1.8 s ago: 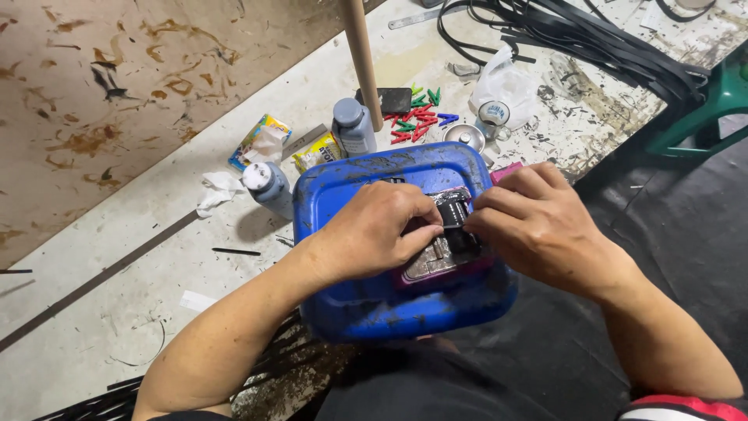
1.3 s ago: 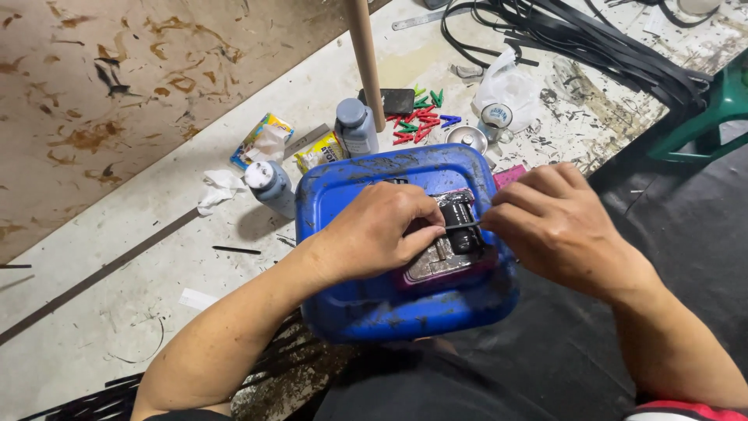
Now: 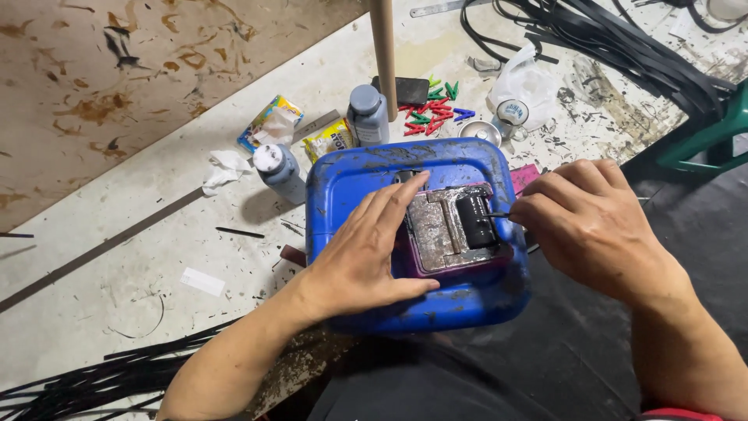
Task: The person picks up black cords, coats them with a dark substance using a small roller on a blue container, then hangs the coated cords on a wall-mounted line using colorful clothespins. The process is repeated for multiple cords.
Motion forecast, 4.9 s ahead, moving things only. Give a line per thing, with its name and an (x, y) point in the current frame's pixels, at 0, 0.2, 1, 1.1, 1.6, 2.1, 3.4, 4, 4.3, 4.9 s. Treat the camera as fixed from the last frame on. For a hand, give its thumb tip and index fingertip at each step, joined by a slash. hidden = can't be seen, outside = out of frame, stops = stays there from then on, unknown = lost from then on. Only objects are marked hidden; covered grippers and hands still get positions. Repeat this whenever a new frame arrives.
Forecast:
flat black cord: (500, 215) (499, 216) (505, 220) (507, 221) (510, 225) (523, 235) (524, 243) (521, 247) (525, 253) (519, 321)
left hand: (436, 289)/(423, 177) (433, 286)/(429, 181) (420, 287)/(419, 181) (418, 282)/(417, 177) (426, 283)/(428, 178) (399, 285)/(397, 178) (391, 243)/(405, 177) (391, 248)/(399, 180) (393, 243)/(395, 211) (465, 356)/(446, 368)
right hand: (531, 204)/(522, 216) (527, 203)/(521, 218) (520, 213)/(530, 221) (523, 215)/(530, 220) (529, 219)/(531, 225) (543, 229)/(544, 239) (549, 239)/(546, 244) (540, 244)/(543, 252) (546, 249)/(549, 259) (532, 322)/(540, 326)

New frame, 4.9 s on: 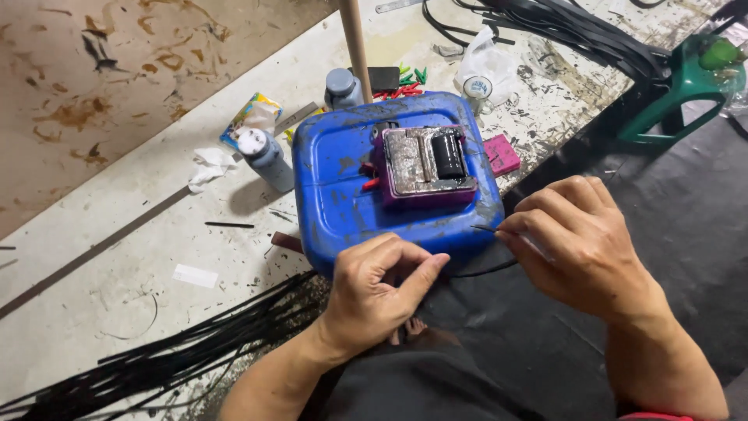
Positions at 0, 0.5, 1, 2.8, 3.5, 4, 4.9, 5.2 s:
flat black cord: (489, 230) (416, 348) outside outside outside outside hidden hidden
left hand: (443, 258)/(428, 272) (424, 356)/(421, 375) outside outside outside outside unknown
right hand: (499, 228)/(507, 233) (426, 348)/(447, 354) outside outside outside outside unknown

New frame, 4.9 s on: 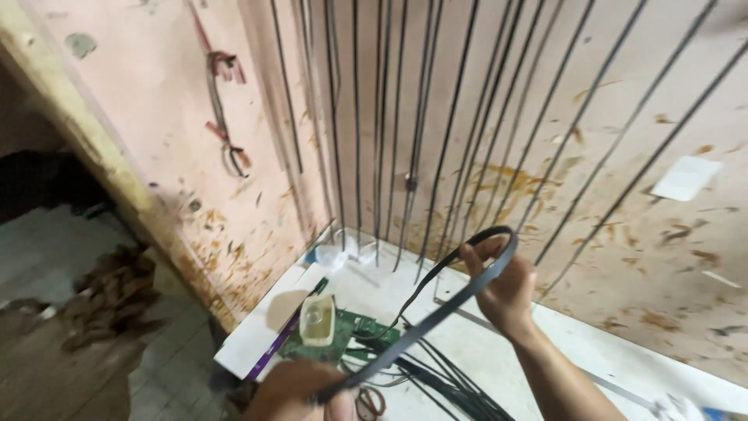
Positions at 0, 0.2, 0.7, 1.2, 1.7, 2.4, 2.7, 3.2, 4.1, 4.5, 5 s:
flat black cord: (467, 292) (508, 237) (556, 203) (582, 152) (565, 114) (554, 98) (557, 88) (558, 87) (554, 87) (547, 97) (547, 103)
left hand: (350, 390)/(355, 404) (416, 254)/(419, 267) (575, 66)/(567, 77) (613, 41)/(608, 48) outside outside outside outside outside (579, 15)/(570, 9) (581, 46)/(568, 37)
right hand: (464, 248)/(472, 259) (493, 261)/(501, 273) (508, 279)/(516, 283) (621, 176)/(624, 181) outside outside outside outside outside outside outside

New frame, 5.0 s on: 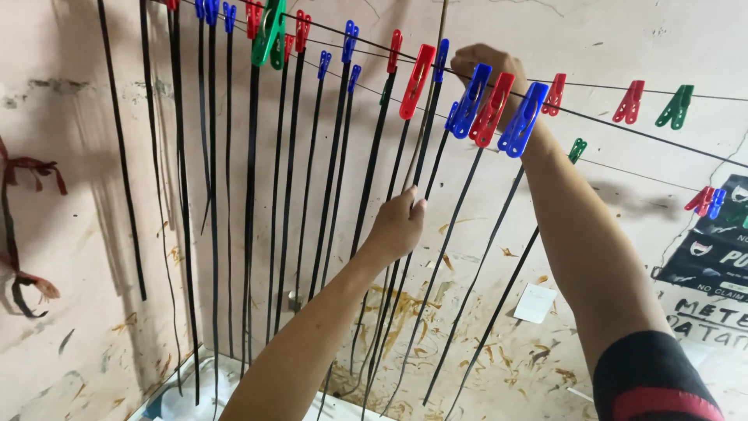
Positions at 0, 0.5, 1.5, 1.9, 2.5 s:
left hand: (424, 202)/(416, 189) (446, 350)/(450, 335) outside outside outside
right hand: (452, 65)/(455, 62) (438, 204)/(432, 196) outside outside outside

